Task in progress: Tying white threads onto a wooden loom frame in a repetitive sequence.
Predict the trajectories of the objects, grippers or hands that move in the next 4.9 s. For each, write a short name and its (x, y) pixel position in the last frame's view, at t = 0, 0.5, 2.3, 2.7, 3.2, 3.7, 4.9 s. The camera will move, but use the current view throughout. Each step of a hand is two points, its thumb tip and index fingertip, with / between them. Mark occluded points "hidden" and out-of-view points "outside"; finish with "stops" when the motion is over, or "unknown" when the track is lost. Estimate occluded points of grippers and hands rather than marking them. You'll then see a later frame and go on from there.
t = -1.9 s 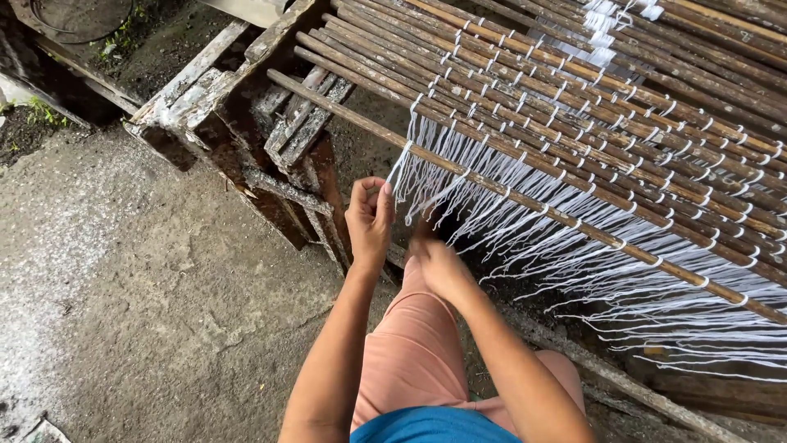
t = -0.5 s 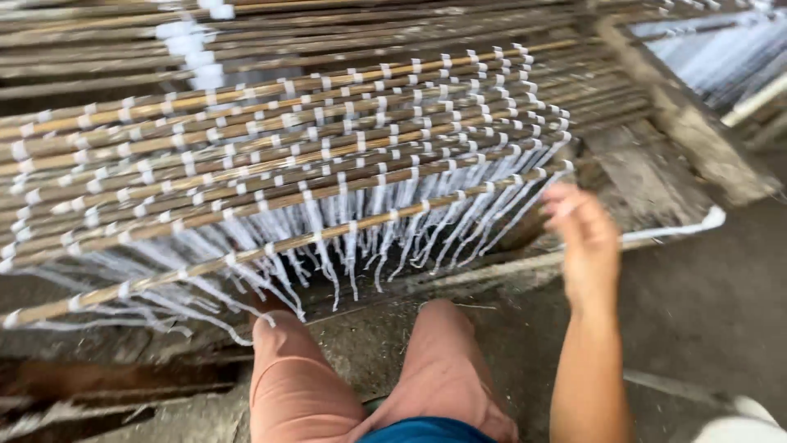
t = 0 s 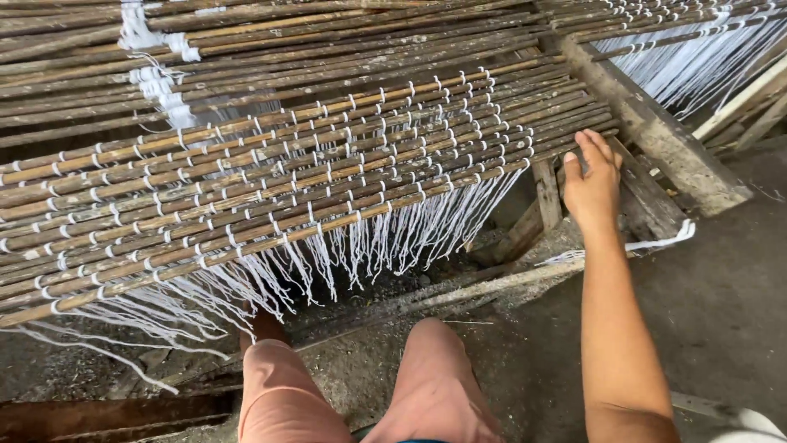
brown wooden rod with spaced white threads: (320, 228) (294, 226) stops
grey-brown speckled wooden rod: hidden hidden (310, 223) (281, 244) (307, 239) (306, 255) (306, 255)
bundle of white threads: hidden hidden (232, 376) (222, 328) (304, 305) (287, 281) (267, 296)
right hand: (570, 158)/(578, 136) (509, 93)/(496, 71) (482, 185)/(462, 176) (423, 218)/(424, 209) (424, 216)/(423, 210) (314, 289)/(302, 284) (307, 273)/(306, 272)

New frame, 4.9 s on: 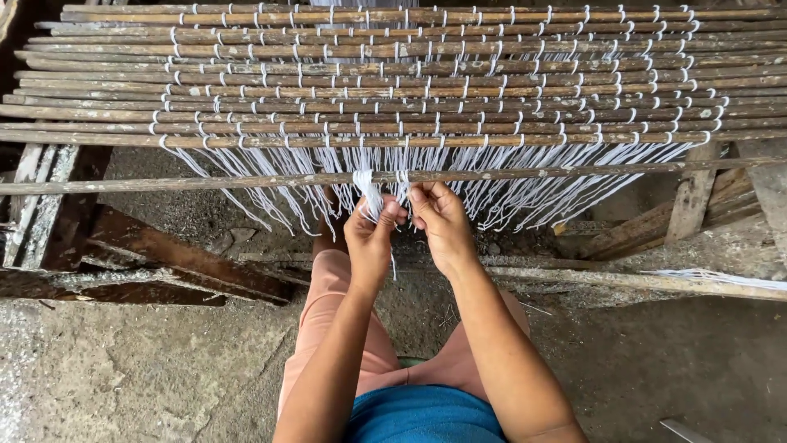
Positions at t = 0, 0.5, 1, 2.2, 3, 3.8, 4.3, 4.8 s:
bundle of white threads: (371, 199) (368, 203) (370, 202) (327, 205) (281, 188) (299, 191) (302, 191) (344, 190)
left hand: (396, 200)/(399, 203) (392, 207)/(395, 207) (391, 209)/(396, 210) (341, 199)/(347, 212) (267, 207)/(286, 197) (282, 207)/(304, 191) (319, 208)/(330, 208) (370, 196)/(366, 191)
right hand: (412, 191)/(410, 190) (406, 194)/(406, 192) (398, 203)/(403, 192) (425, 210)/(418, 192) (521, 189)/(512, 205) (612, 187)/(603, 206) (694, 178)/(655, 193) (460, 270)/(466, 280)

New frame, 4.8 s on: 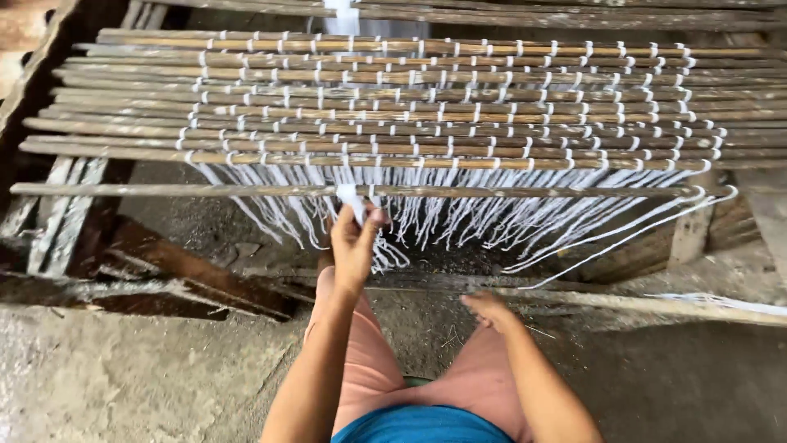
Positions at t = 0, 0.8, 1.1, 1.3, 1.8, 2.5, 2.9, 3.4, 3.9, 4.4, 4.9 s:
bundle of white threads: (354, 207) (353, 208) (348, 206) (356, 208) (351, 206) (351, 206) (342, 206) (325, 214) (316, 211) (335, 209) (342, 213)
left hand: (379, 213)/(375, 208) (358, 214)/(359, 206) (347, 207)/(346, 202) (363, 211)/(360, 206) (349, 208)/(347, 203) (366, 214)/(360, 214) (357, 198)/(353, 211) (345, 206)/(337, 230) (339, 205)/(328, 223) (340, 211)/(335, 212) (338, 216)/(345, 218)
right hand: (463, 288)/(469, 299) (361, 206)/(361, 200) (373, 200)/(374, 195) (371, 201)/(373, 199) (371, 208)/(372, 202) (367, 206)/(370, 199) (398, 201)/(395, 195) (497, 208)/(475, 206) (628, 201)/(610, 215) (442, 292)/(451, 296) (366, 203)/(363, 204)

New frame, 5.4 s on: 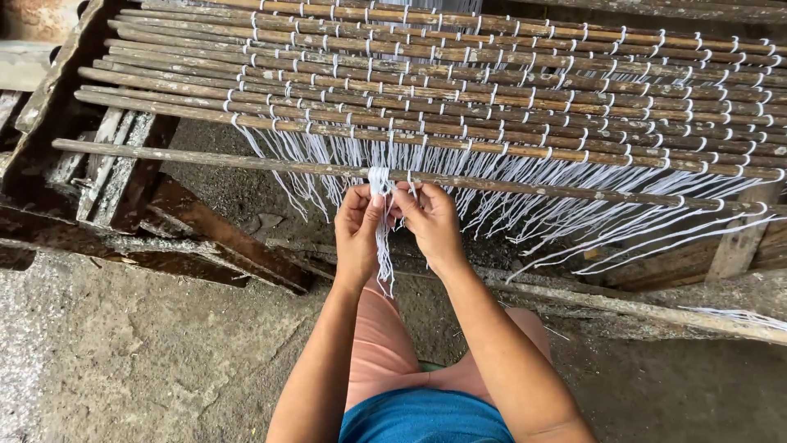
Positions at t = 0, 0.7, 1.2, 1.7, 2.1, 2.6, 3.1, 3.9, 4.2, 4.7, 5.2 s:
bundle of white threads: (380, 197) (371, 188) (362, 185) (356, 184) (356, 185) (345, 184) (347, 183) (366, 186) (364, 187) stops
left hand: (378, 195)/(383, 194) (374, 194)/(378, 196) (354, 185)/(358, 187) (350, 187)/(355, 187) (360, 190)/(363, 192) (352, 187)/(346, 194) (354, 189)/(350, 196) (376, 188)/(376, 198) (368, 192)/(368, 200) stops
right hand: (395, 192)/(396, 186) (406, 185)/(404, 174) (401, 183)/(402, 180) (431, 180)/(425, 184) (429, 181)/(416, 189) (568, 198)/(545, 200) (587, 210)/(539, 218) (378, 190)/(382, 181) (397, 186)/(396, 178) (428, 191)/(423, 173) (414, 184)/(409, 177)

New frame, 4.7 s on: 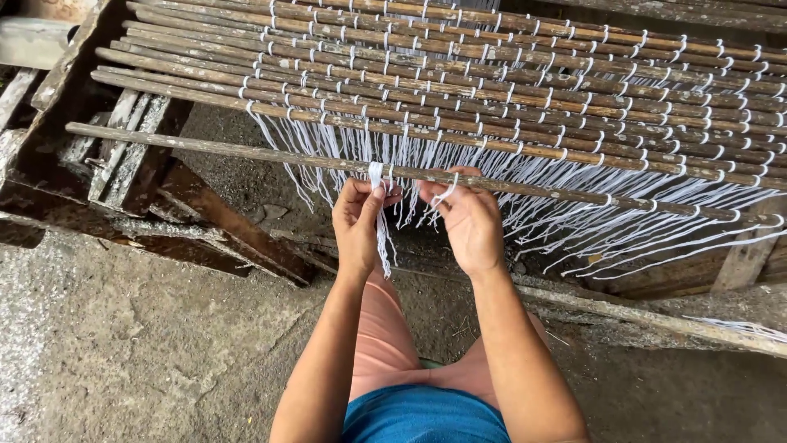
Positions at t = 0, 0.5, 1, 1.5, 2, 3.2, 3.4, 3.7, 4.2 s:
left hand: (380, 187)/(381, 196) (380, 191)/(380, 196) (380, 188)/(379, 194) (379, 190)/(382, 192) (376, 188)/(385, 190) (383, 188)/(390, 190) (384, 183)/(390, 185) (371, 174)/(378, 180) (375, 173)/(384, 178)
right hand: (447, 192)/(442, 173) (432, 184)/(427, 177) (548, 198)/(513, 204) (453, 264)/(459, 268) (397, 187)/(396, 183) (390, 178)/(390, 180) (397, 176)/(396, 178) (423, 175)/(422, 176) (450, 188)/(445, 185)

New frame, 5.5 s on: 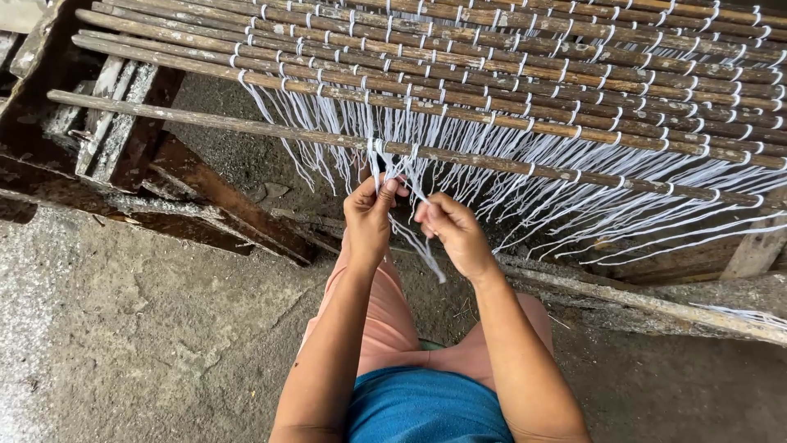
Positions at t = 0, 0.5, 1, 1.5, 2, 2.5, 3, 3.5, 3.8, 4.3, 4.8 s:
left hand: (395, 177)/(402, 176) (401, 176)/(408, 172) (394, 176)/(408, 182) (387, 177)/(402, 185) (383, 175)/(397, 186) (385, 178)/(400, 190) (378, 188)/(388, 199) (352, 190)/(363, 197) (371, 190)/(381, 197) (362, 179)/(375, 172) (363, 170)/(368, 168)
right hand: (432, 207)/(420, 214) (408, 206)/(408, 181) (397, 177)/(394, 186) (447, 160)/(428, 147) (464, 170)/(438, 181) (481, 167)/(427, 186) (426, 227)/(427, 246) (443, 230)/(446, 244) (429, 244)/(421, 243) (399, 271)/(399, 283) (382, 162)/(384, 158)

